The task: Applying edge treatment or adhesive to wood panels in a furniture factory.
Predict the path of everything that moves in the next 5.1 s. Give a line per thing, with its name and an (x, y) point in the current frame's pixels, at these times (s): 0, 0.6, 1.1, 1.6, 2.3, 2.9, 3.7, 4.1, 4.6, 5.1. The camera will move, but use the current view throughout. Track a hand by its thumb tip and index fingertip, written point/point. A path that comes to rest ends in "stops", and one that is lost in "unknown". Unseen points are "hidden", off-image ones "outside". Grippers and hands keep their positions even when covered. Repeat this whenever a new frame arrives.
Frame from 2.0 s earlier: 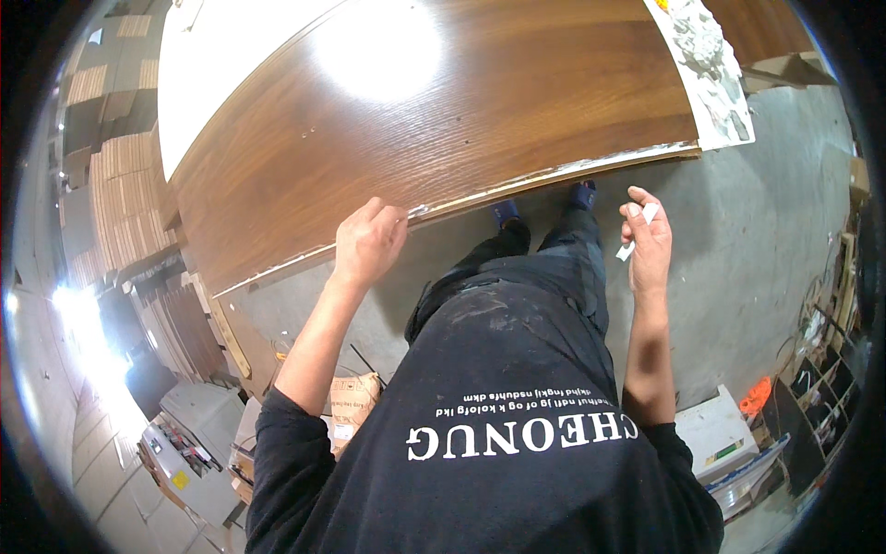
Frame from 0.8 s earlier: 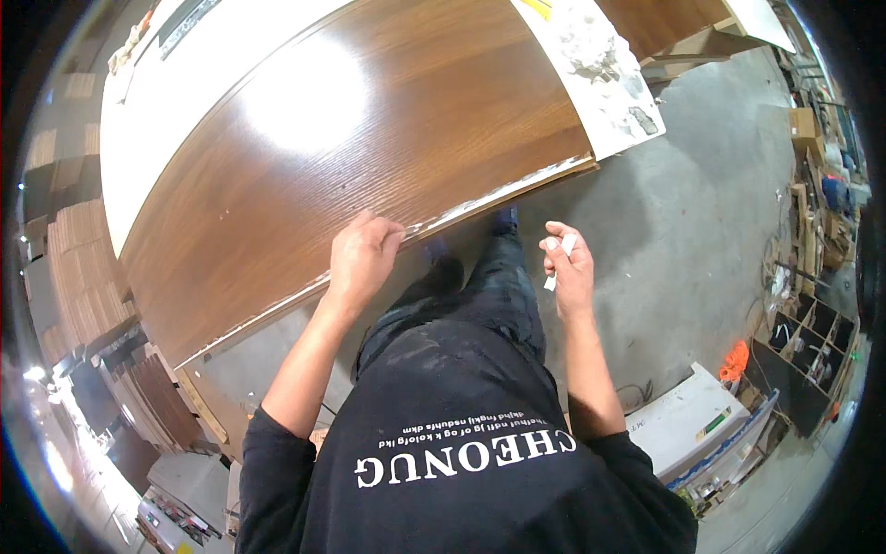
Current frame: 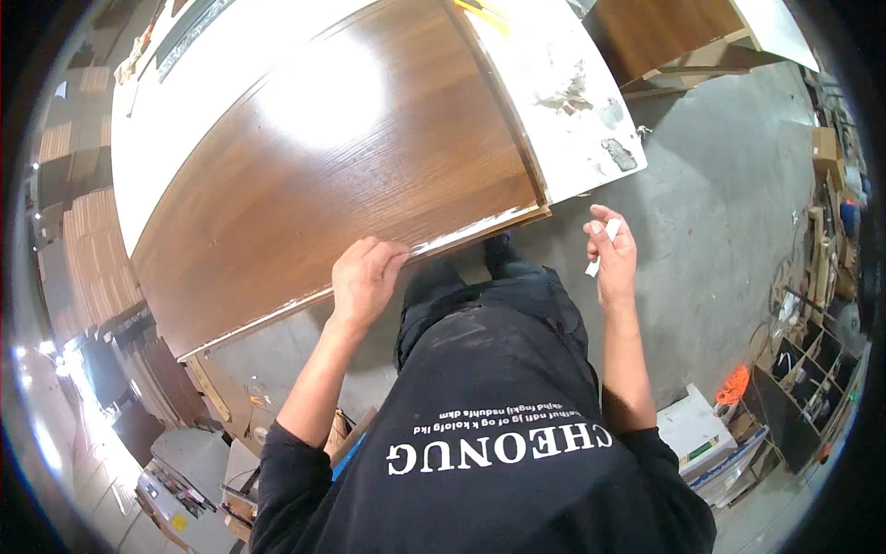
narrow white paper strip: (602, 248) (617, 241) (622, 242) (622, 238) (623, 239) (626, 241) (529, 259) (418, 320) (445, 359) (451, 363)
folded white glue-spreading paper: (414, 251) (440, 239) (446, 236) (466, 230) (486, 223) (477, 230) (371, 326) hidden hidden hidden
left hand: (399, 255)/(399, 253) (426, 247)/(429, 242) (434, 237)/(436, 233) (452, 233)/(453, 231) (473, 224)/(471, 223) (470, 221)/(471, 219) (368, 336)/(371, 324) (450, 460)/(454, 456) (432, 389)/(431, 382) (458, 369)/(463, 352)
right hand: (592, 223)/(592, 210) (607, 218)/(606, 206) (612, 217)/(611, 205) (612, 215)/(610, 203) (614, 214)/(613, 202) (617, 217)/(615, 205) (513, 236)/(512, 229) (369, 318)/(373, 309) (413, 354)/(413, 346) (482, 355)/(471, 328)

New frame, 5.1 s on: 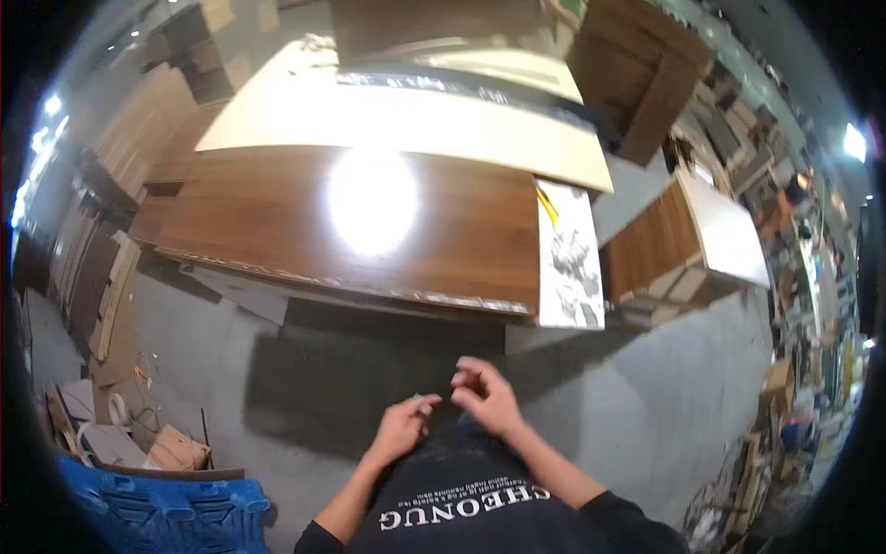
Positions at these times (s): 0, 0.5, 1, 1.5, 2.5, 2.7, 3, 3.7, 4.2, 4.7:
dark brown wood panel: (353, 229) (353, 229) (355, 273) (363, 265) (348, 247) (344, 246) (348, 233) (345, 199) (364, 202) (383, 195)
narrow white paper strip: (419, 402) (415, 353) (431, 338) (446, 334) (244, 297) (243, 291) (244, 264) (245, 212) (240, 204) (241, 192)
left hand: (424, 407)/(433, 399) (434, 340)/(432, 338) (441, 322)/(435, 327) (453, 333)/(448, 331) (250, 292)/(248, 293) (251, 287)/(243, 288) (250, 261)/(244, 264) (255, 209)/(255, 208) (251, 204)/(248, 207) (254, 197)/(251, 196)
right hand: (460, 391)/(463, 366) (527, 330)/(537, 306) (523, 337)/(528, 310) (531, 343)/(535, 326) (533, 277)/(556, 273) (532, 275)/(550, 274) (526, 274)/(553, 271) (515, 230)/(545, 231) (482, 270)/(527, 236) (475, 241)/(528, 227)

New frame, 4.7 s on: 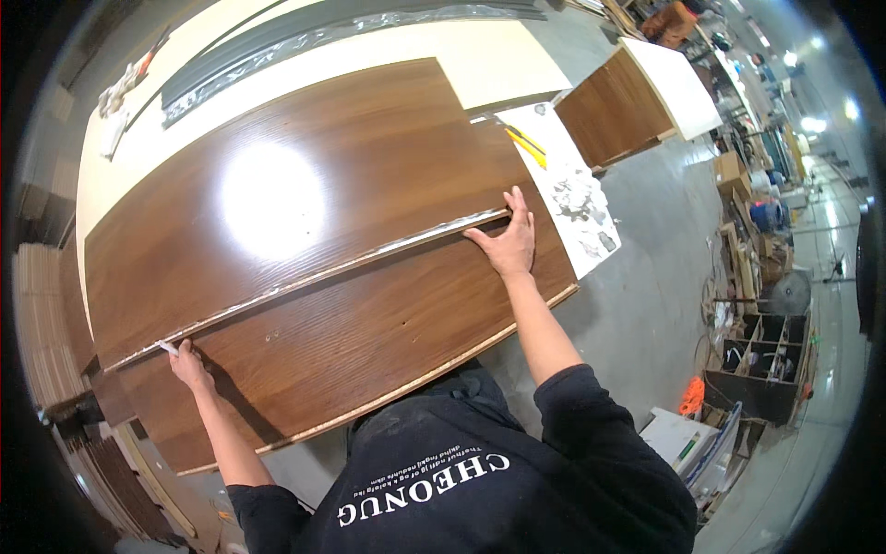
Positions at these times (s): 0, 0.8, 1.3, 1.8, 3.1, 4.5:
dark brown wood panel: (288, 194) (278, 171) (235, 173) stops
narrow white paper strip: (170, 349) (282, 295) (291, 294) (301, 279) (296, 291) hidden
left hand: (185, 339)/(182, 341) (282, 298)/(261, 282) (293, 302)/(274, 282) (303, 285)/(287, 273) (297, 297)/(282, 286) (351, 332)/(326, 320)
right hand: (468, 232)/(519, 188) (456, 180)/(484, 152) (457, 174)/(481, 147) (460, 167)/(485, 136) (451, 171)/(475, 141) (496, 207)/(517, 182)

